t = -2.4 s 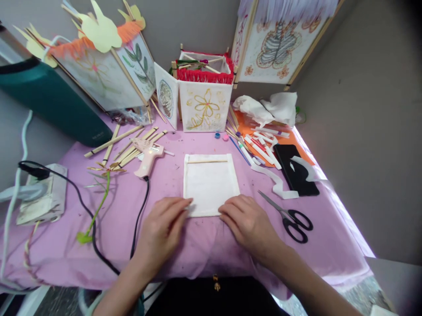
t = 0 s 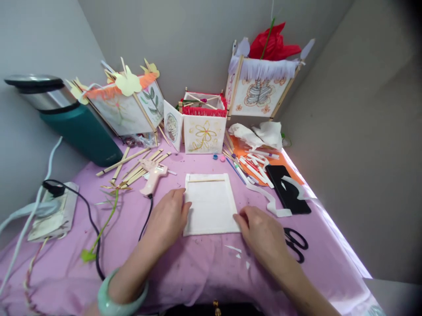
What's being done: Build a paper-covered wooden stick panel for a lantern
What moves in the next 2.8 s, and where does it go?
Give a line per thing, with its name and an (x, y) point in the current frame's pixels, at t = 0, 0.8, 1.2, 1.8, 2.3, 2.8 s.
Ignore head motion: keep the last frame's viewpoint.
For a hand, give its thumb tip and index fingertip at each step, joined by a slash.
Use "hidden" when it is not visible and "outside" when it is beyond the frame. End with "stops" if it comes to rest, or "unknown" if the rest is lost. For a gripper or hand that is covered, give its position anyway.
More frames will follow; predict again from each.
white paper-covered stick panel: (210, 204) (224, 195) (212, 214) (214, 213) stops
left hand: (186, 200)/(186, 192) (191, 206)/(187, 211) (178, 216)/(177, 218) (178, 200)/(180, 200) (198, 235)/(200, 233) (222, 291)/(229, 287)
right hand: (240, 214)/(244, 220) (244, 169)/(245, 171) (241, 189)/(242, 188) (288, 241)/(286, 233) (281, 270)/(279, 265) (252, 247)/(247, 251)

